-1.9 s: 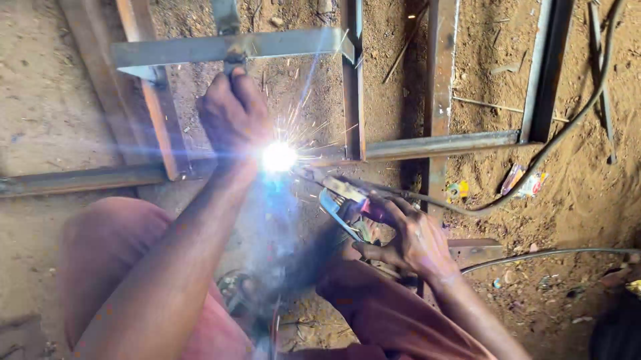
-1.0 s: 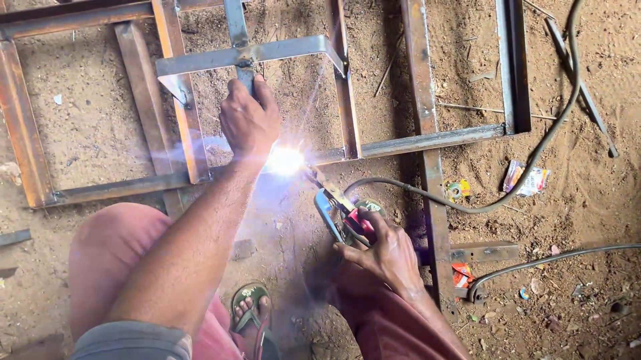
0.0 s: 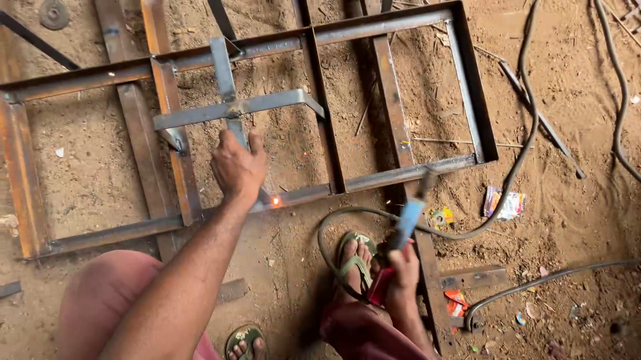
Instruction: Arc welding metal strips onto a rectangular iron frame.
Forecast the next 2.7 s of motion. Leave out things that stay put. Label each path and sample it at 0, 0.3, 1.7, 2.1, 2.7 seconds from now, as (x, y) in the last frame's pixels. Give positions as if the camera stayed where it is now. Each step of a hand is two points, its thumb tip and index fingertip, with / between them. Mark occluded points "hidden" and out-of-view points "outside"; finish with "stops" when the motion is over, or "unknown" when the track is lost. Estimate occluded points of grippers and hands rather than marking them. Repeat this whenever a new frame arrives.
red and blue welding electrode holder: (398, 245) (415, 245) hidden hidden hidden
right hand: (382, 257)/(383, 242) (421, 253)/(404, 248) unknown

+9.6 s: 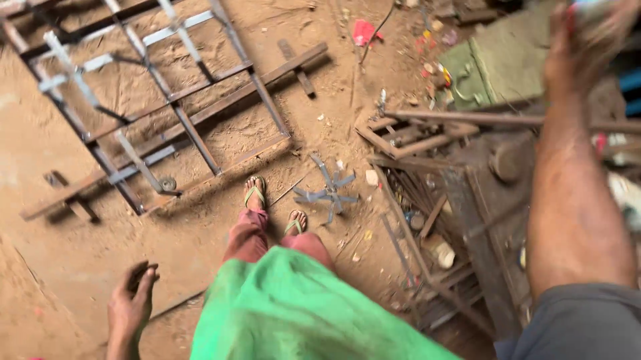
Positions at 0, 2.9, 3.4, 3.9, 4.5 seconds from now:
red and blue welding electrode holder: (591, 12) (338, 118) stops
cross-shaped bent metal strip bracket: (330, 192) hidden hidden hidden (288, 142)
left hand: (149, 272)/(146, 264) (254, 174)/(250, 169) (257, 168)/(256, 163) (267, 176)/(267, 172) (229, 174)/(216, 160)

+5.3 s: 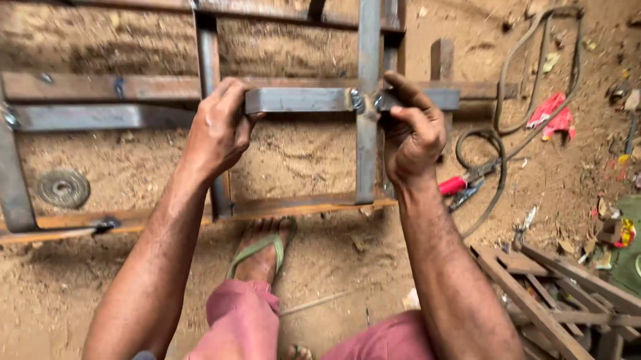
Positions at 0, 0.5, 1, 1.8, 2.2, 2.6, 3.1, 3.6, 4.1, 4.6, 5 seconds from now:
cross-shaped bent metal strip bracket: (368, 100) (342, 100) (359, 115) (355, 122) (354, 120) (354, 119) (346, 106) (336, 108) (344, 102) (343, 110) (346, 102)
left hand: (245, 111)/(252, 95) (229, 115)/(236, 89) (232, 122)/(240, 91) (230, 120)/(236, 92) (234, 120)/(237, 95) (233, 122)/(239, 95) (250, 142)/(234, 118) (306, 211)/(323, 193) (308, 201)/(328, 194) (325, 203)/(331, 198) (295, 200)/(296, 187)
right hand: (399, 114)/(389, 81) (409, 101)/(409, 80) outside outside outside/(342, 1) outside/(333, 8) outside (391, 45)/(392, 65) (327, 81)/(348, 92) (325, 85)/(354, 101) (331, 75)/(354, 91)

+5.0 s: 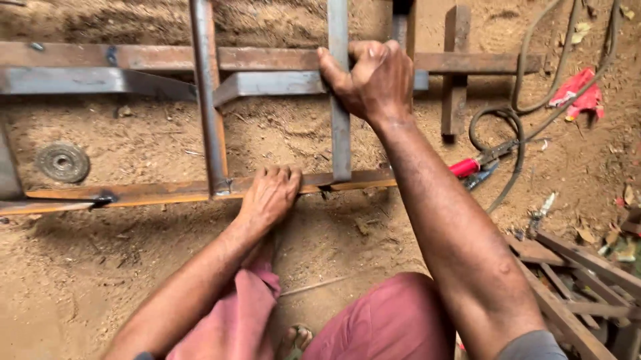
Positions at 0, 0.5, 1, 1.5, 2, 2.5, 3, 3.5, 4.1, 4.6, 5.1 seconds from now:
cross-shaped bent metal strip bracket: (340, 82) (340, 73) (327, 53) (336, 71) (329, 74) (325, 69) (327, 79) (324, 75) (321, 69) (324, 76) (319, 77)
right hand: (323, 52)/(349, 71) (327, 44)/(344, 60) (318, 32)/(338, 59) (324, 37)/(349, 65) (316, 51)/(346, 45) (315, 44)/(343, 78) (311, 56)/(344, 85) (310, 54)/(334, 73) (313, 50)/(340, 80) (309, 69)/(335, 65) (306, 90)/(335, 59)

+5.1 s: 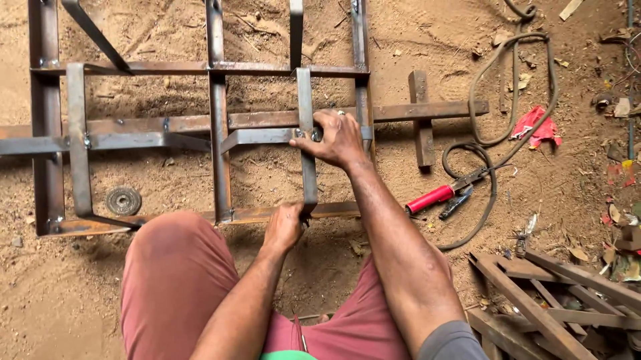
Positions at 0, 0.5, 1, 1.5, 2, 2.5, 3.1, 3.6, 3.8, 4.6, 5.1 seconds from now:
red and blue welding electrode holder: (449, 194) (449, 194) (449, 194) (449, 194) (448, 194) (482, 179) (400, 213) (382, 208) (383, 211) stops
cross-shaped bent metal strip bracket: (306, 134) (307, 131) (311, 136) (311, 149) (312, 142) (313, 148) stops
left hand: (292, 212)/(307, 207) (292, 211)/(301, 202) (319, 157)/(305, 156) (320, 163)/(302, 157) (326, 157)/(309, 160) (317, 161)/(314, 166) (328, 159)/(319, 162) stops
right hand: (292, 143)/(315, 120) (292, 143)/(315, 120) (303, 136)/(318, 124) (390, 162)/(403, 134) (419, 206)/(449, 207) (469, 196)/(476, 190) (430, 231)/(407, 206) (408, 229)/(384, 198) (410, 229)/(384, 200) stops

